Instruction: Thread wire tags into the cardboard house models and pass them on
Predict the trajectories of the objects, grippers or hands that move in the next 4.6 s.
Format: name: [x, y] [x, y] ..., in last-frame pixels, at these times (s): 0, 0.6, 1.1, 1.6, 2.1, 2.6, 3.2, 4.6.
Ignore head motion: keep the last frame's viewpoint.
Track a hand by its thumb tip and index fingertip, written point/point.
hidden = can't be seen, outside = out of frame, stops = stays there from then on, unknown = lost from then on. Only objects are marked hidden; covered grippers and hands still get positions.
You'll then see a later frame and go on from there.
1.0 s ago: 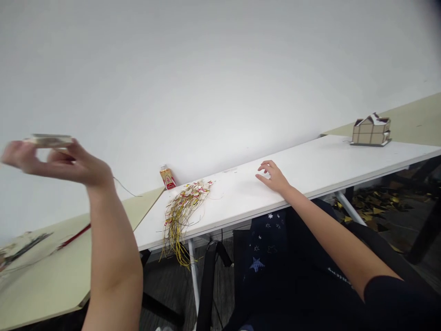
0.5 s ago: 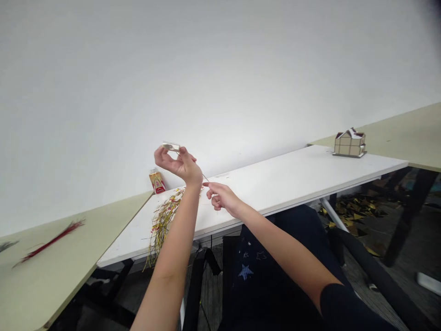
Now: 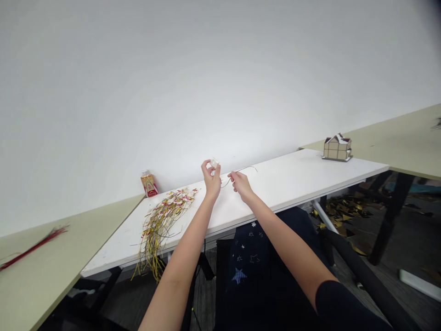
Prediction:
cardboard house model: [337, 148] [337, 148] [337, 148] [337, 147] [297, 154] [230, 177] [221, 185] [209, 184]
thin wire with tag: [233, 175] [228, 194] [226, 192] [225, 192] [224, 194] [224, 194] [225, 196] [227, 197]
small white tape roll: [213, 165] [222, 176] [219, 177] [219, 176] [218, 176] [215, 175] [217, 173] [222, 175]
left hand: [220, 164]/[210, 162] [229, 176]/[222, 172] [227, 175]/[220, 173] [226, 176]/[218, 174] [224, 176]/[217, 174] [221, 175]/[214, 173] [222, 174]/[216, 170] [226, 176]/[221, 172]
right hand: [230, 172]/[228, 178] [225, 188]/[228, 195] [307, 152]/[310, 151] [334, 155]/[344, 147] [300, 157]/[305, 155] [232, 181]/[236, 176] [228, 178]/[227, 176] [224, 180]/[228, 183]

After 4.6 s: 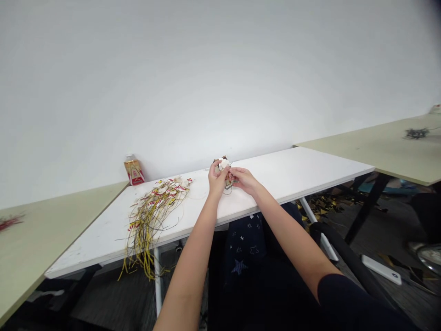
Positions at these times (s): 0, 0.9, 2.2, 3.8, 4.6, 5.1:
thin wire with tag: [229, 188] [246, 184] [260, 168] [251, 175] [259, 169] [258, 169]
small white tape roll: [224, 165] [230, 173] hidden hidden hidden hidden
left hand: [230, 165]/[222, 161] [241, 176]/[235, 169] [229, 176]/[208, 162] [233, 177]/[217, 165] [228, 174]/[211, 166] [228, 173]/[212, 166]
right hand: [229, 169]/[230, 174] [244, 160]/[246, 164] [261, 152]/[261, 152] [256, 173]/[254, 173] [237, 176]/[232, 177] [240, 183]/[233, 177]

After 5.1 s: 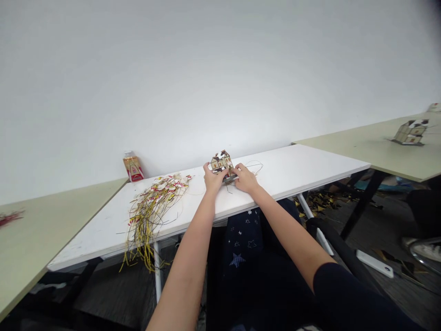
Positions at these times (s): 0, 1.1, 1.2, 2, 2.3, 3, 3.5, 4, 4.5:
cardboard house model: [223, 165] [224, 166] [224, 166] [223, 165] [222, 165] [215, 164] [214, 164] stops
thin wire with tag: [256, 165] [255, 162] [256, 162] [256, 163] [254, 162] [237, 165] [236, 165] [240, 166] [242, 169]
left hand: [227, 170]/[210, 162] [229, 170]/[212, 161] [228, 169]/[212, 162] [227, 169]/[211, 162] [226, 169]/[211, 163] [221, 168]/[205, 164] [221, 167]/[202, 164] stops
right hand: [238, 179]/[231, 173] [238, 178]/[234, 174] [238, 178]/[233, 174] [241, 176]/[233, 170] [241, 176]/[233, 168] [239, 176]/[235, 171] [237, 175]/[236, 176] [251, 165]/[248, 164] [254, 166]/[252, 165]

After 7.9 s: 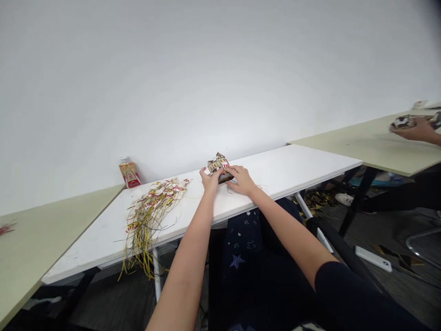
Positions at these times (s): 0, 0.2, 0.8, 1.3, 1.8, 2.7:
left hand: [221, 168]/[206, 167] [222, 168]/[206, 167] [223, 168]/[207, 166] [224, 171]/[209, 168] [224, 171]/[209, 167] [226, 171]/[215, 168]
right hand: [227, 182]/[224, 169] [228, 181]/[225, 170] [233, 176]/[226, 167] [234, 177]/[227, 168] [234, 177]/[227, 167] [237, 175]/[227, 162]

